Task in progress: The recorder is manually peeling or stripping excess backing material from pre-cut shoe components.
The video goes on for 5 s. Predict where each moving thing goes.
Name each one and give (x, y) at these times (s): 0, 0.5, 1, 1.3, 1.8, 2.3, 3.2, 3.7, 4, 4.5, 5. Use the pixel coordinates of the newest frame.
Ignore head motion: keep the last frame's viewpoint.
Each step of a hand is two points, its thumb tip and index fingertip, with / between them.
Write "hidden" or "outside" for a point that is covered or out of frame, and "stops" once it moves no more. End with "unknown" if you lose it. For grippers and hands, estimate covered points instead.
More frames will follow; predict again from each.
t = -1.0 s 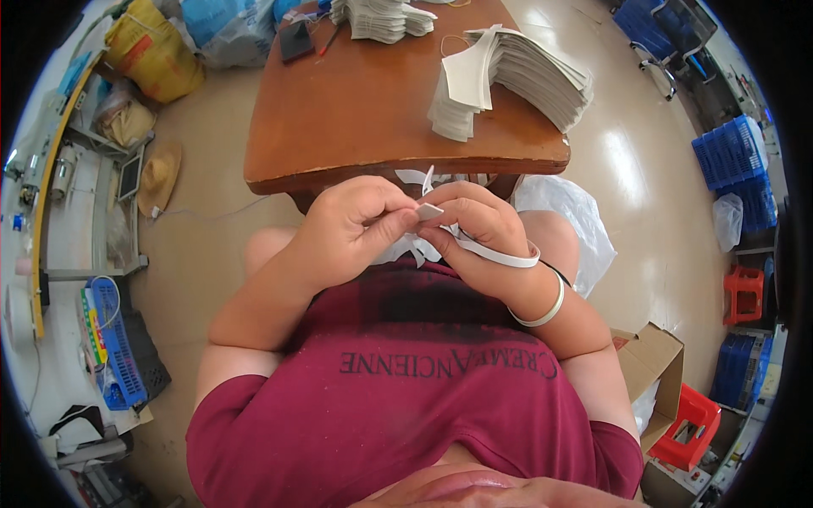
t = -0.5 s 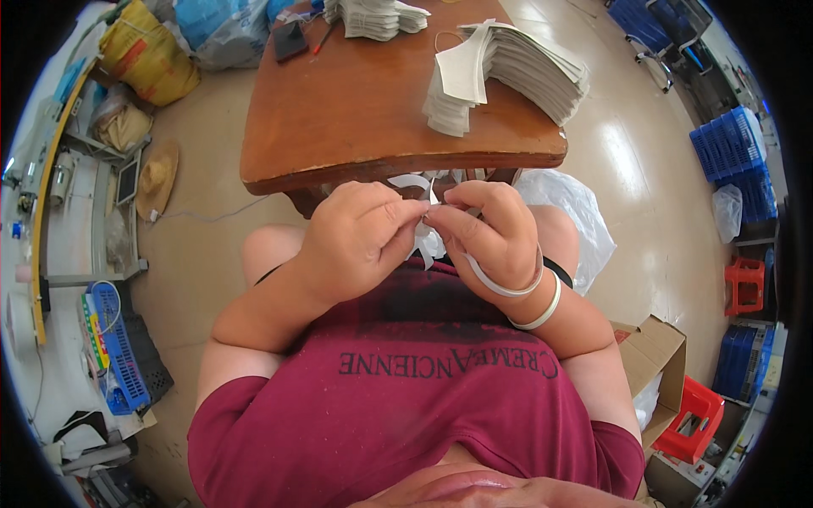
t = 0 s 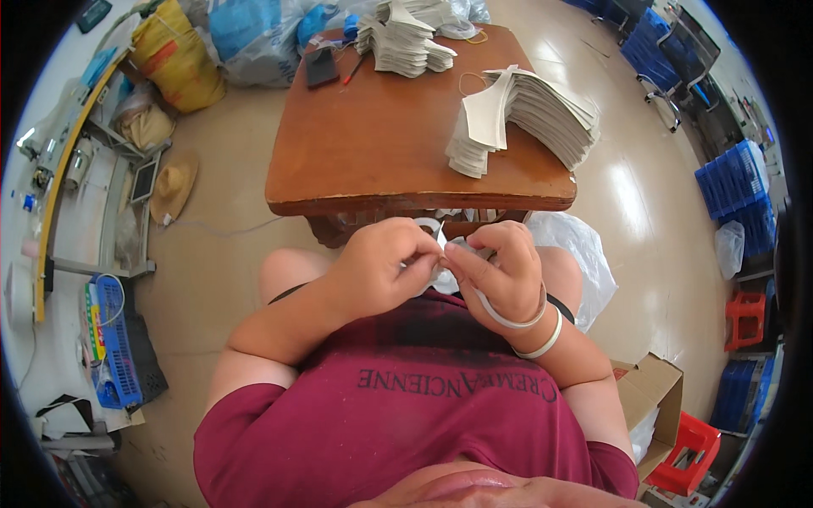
cream pre-cut shoe component: (440, 249) (429, 247) (443, 233) (437, 237) (433, 229) (377, 206) (404, 226) (431, 187) (465, 228) (502, 123) (509, 67)
bunch of translucent white backing strips: (442, 279) (411, 283) (445, 270) (422, 273) (418, 272) (410, 268) (458, 265) (443, 267) (496, 265) (542, 231) (544, 196)
left hand: (431, 267)/(437, 255) (422, 236)/(431, 242) (437, 247)/(438, 241) (426, 232)/(431, 233) (420, 221)/(427, 224) (343, 159)/(352, 160) (395, 185)/(406, 186) (407, 157)/(427, 132) (397, 216)/(416, 145) (453, 144)/(472, 126) (500, 75)/(502, 71)
right hand: (453, 267)/(449, 252) (443, 258)/(442, 239) (464, 249)/(458, 230) (451, 255)/(447, 236) (450, 264)/(445, 246) (439, 305)/(440, 305) (495, 263)/(499, 261) (489, 262)/(509, 259) (566, 257)/(578, 262) (610, 178)/(621, 195) (584, 88)/(591, 102)

